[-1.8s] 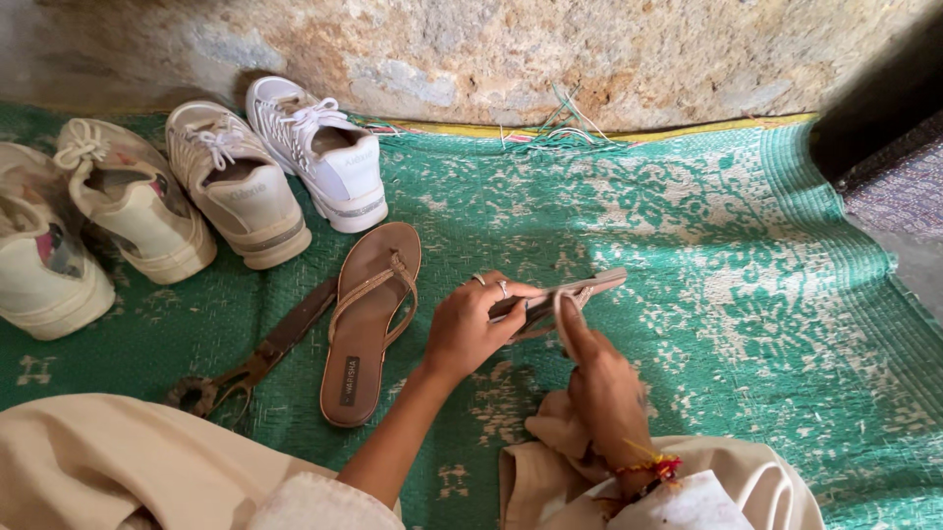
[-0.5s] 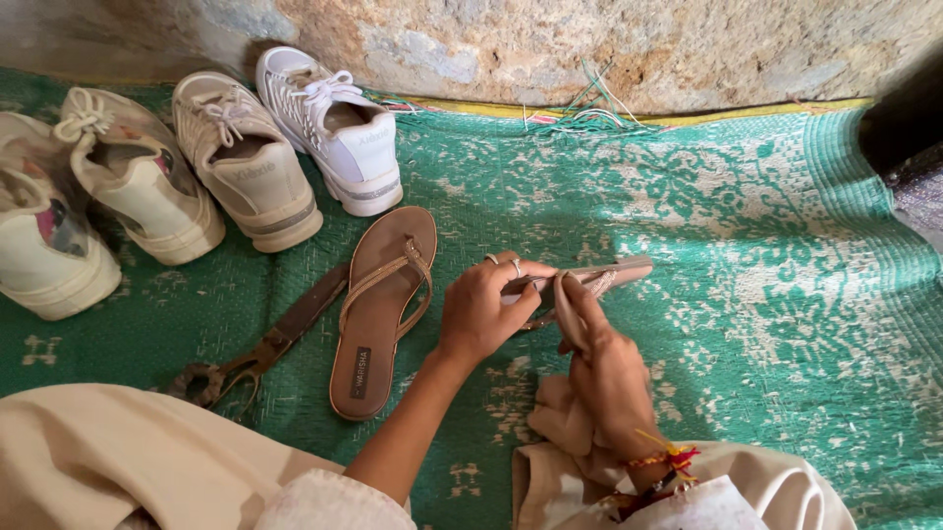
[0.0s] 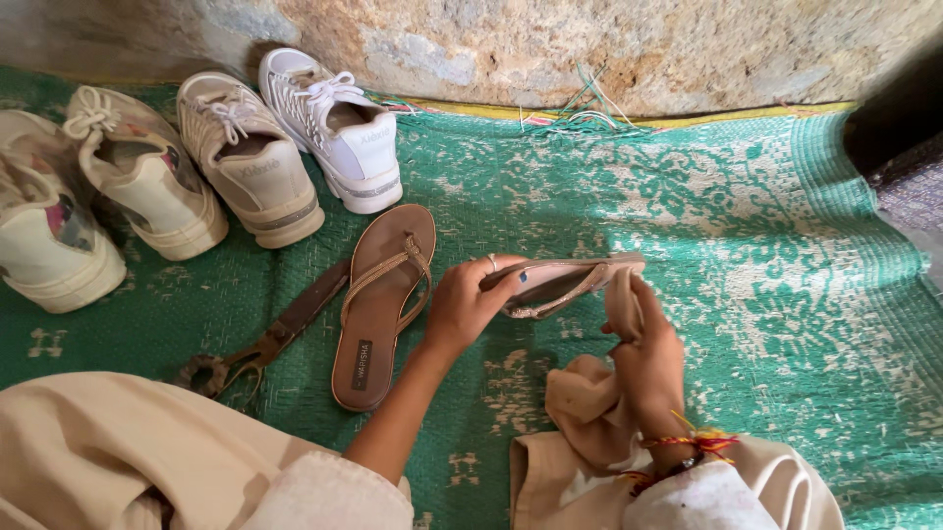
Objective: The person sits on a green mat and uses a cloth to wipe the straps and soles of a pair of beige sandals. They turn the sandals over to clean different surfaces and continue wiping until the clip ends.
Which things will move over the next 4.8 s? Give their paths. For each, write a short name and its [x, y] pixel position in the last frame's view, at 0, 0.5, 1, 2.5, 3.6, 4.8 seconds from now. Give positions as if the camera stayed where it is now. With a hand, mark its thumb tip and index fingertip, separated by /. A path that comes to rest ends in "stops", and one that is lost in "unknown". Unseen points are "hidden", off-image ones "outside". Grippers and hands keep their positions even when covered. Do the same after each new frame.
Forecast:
beige flip-flop sandal: [557, 281] [557, 294] [548, 297] [528, 313] [513, 313] [522, 309]
left hand: [520, 275]/[522, 258] [507, 272]/[510, 264] [502, 277]/[505, 268] [578, 321]/[575, 287] [485, 372]/[508, 299] [543, 358]/[529, 332]
right hand: [622, 349]/[630, 275] [653, 333]/[655, 282] [634, 343]/[635, 283] [630, 324]/[616, 279] [619, 316]/[607, 280] [635, 348]/[623, 309]

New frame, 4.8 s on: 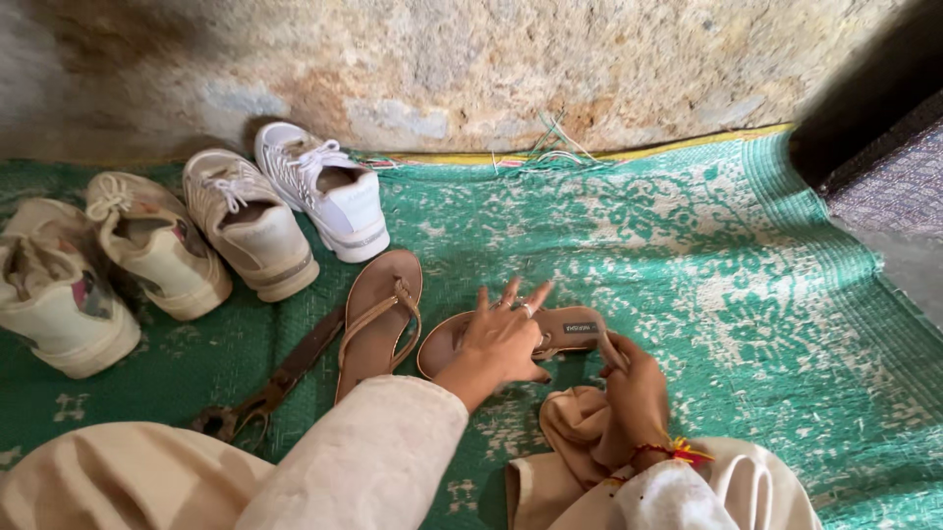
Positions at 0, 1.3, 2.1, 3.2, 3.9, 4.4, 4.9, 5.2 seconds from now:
beige wiping cloth: [578, 418] [565, 416] [556, 421] [532, 428] [537, 429] [519, 428] [537, 428] [521, 430]
left hand: [535, 381]/[521, 357] [542, 341]/[550, 317] [533, 339]/[532, 329] [498, 332]/[480, 331] [496, 334]/[482, 329] [495, 334]/[481, 327] [478, 330]/[475, 320] [473, 326]/[479, 320]
right hand: [622, 365]/[607, 328] [603, 356]/[597, 335] [569, 373]/[554, 347] [531, 411]/[521, 353] [547, 377]/[539, 332] [515, 382]/[503, 321] [554, 394]/[541, 336] [525, 370]/[521, 334]

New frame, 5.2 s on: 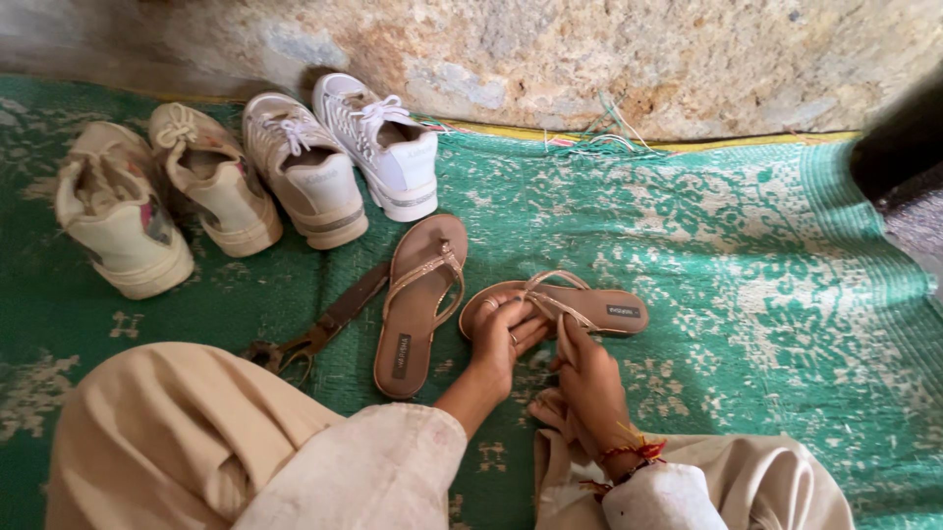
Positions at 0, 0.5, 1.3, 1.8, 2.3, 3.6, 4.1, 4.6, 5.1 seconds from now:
beige flip-flop sandal: [556, 308] [557, 307] [561, 305] [556, 306] [561, 302] [543, 303] [543, 281] [536, 278] [551, 302]
beige wiping cloth: [556, 406] [547, 400] [546, 399] [575, 406] [573, 397] [585, 403] [558, 417] [569, 410] [555, 410]
left hand: [516, 300]/[521, 295] [512, 294]/[524, 295] [509, 292]/[522, 294] [497, 282]/[517, 295] [505, 284]/[525, 293] [526, 287]/[516, 262] [528, 303]/[524, 259] [551, 328]/[550, 306] [548, 336]/[540, 325]
right hand: [565, 348]/[563, 312] [561, 352]/[541, 303] [543, 344]/[539, 303] [602, 366]/[587, 323] [585, 339]/[585, 312] [619, 349]/[616, 308] [567, 381]/[548, 342] [595, 357]/[587, 321] [581, 369]/[574, 322]

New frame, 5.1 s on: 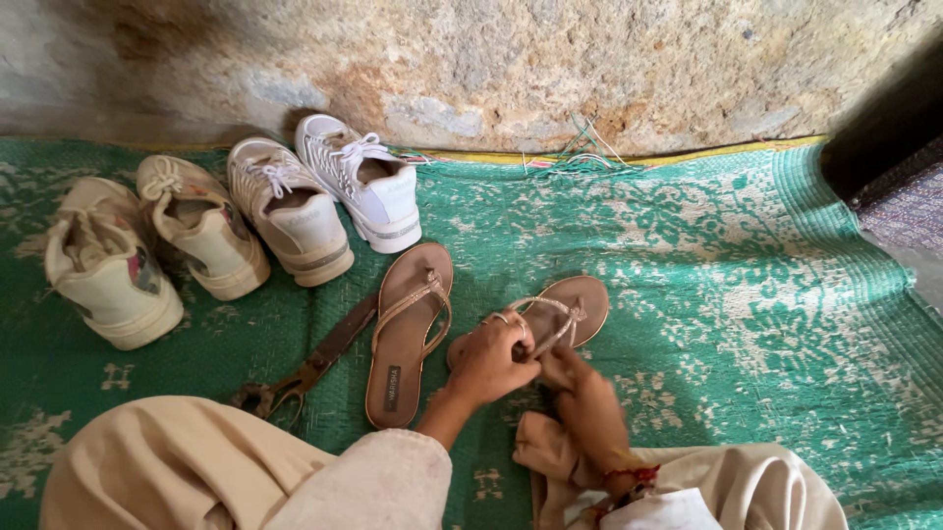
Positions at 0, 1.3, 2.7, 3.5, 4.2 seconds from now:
beige wiping cloth: [547, 434] [563, 419] [575, 417] [565, 429] [554, 417]
left hand: [533, 360]/[525, 349] [516, 346]/[527, 319] [490, 349]/[519, 314] [496, 351]/[523, 311] [498, 352]/[525, 312]
right hand: [569, 390]/[560, 343] [579, 362]/[573, 331] [589, 374]/[571, 329] [581, 380]/[562, 351] [579, 390]/[570, 343]

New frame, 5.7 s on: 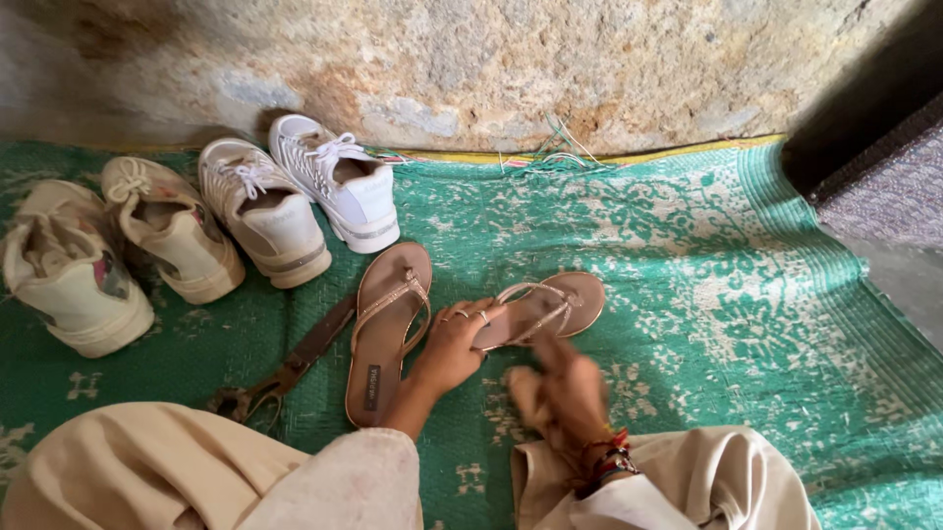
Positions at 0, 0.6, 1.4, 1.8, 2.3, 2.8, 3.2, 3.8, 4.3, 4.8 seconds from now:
beige wiping cloth: [533, 400] [519, 405] [523, 415] [530, 411] [528, 416] [549, 392] [523, 410] [534, 394] [525, 400] [509, 415]
left hand: [478, 347]/[500, 303] [475, 349]/[500, 304] [480, 351]/[502, 302] [484, 352]/[503, 303] [480, 348]/[505, 304] [487, 352]/[504, 304] [484, 353]/[502, 305] [495, 355]/[482, 307] [491, 349]/[485, 304] [499, 358]/[490, 301]
right hand: [550, 377]/[547, 338] [539, 383]/[525, 335] [538, 372]/[526, 334] [549, 398]/[535, 337] [537, 375]/[521, 338] [564, 362]/[558, 336] [551, 375]/[534, 336] [555, 367]/[562, 303] [534, 381]/[536, 315] [531, 385]/[509, 324]

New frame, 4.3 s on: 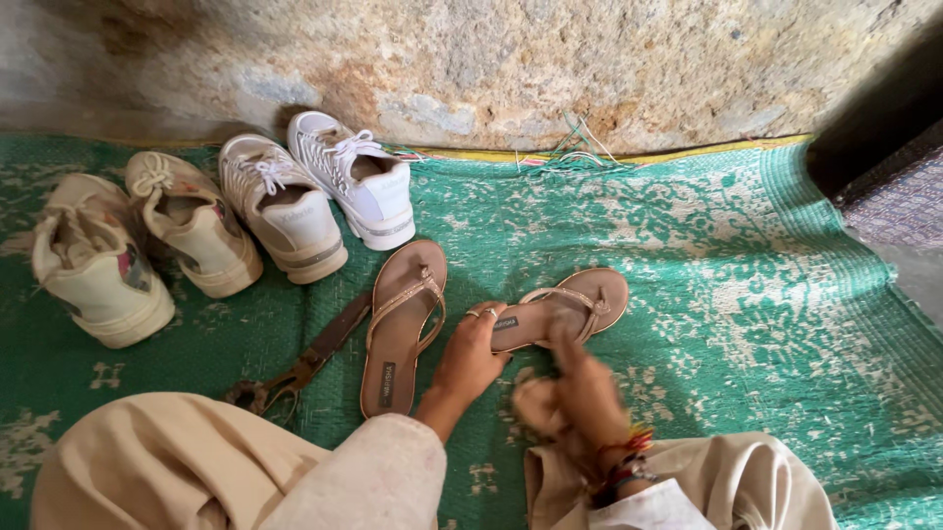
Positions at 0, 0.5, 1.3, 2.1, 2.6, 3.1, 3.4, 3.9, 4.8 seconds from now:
beige flip-flop sandal: [548, 315] [544, 318] [548, 316] [565, 316] stops
beige wiping cloth: [539, 403] [524, 418] [527, 414] [531, 410] [532, 412] [515, 437] [555, 407] [519, 450] [527, 430]
left hand: [505, 351]/[501, 306] [513, 360]/[505, 302] [497, 353]/[487, 304] [493, 356]/[502, 317] [491, 350]/[499, 319] [492, 353]/[498, 322] [493, 349]/[505, 323] [499, 350]/[505, 324] [525, 360]/[513, 321]
right hand: [549, 384]/[552, 318] [545, 388]/[525, 326] [553, 380]/[529, 319] [558, 379]/[548, 324] [559, 388]/[541, 314] [537, 416]/[510, 349] [573, 396]/[574, 334] [538, 416]/[500, 357] [560, 398]/[548, 327]

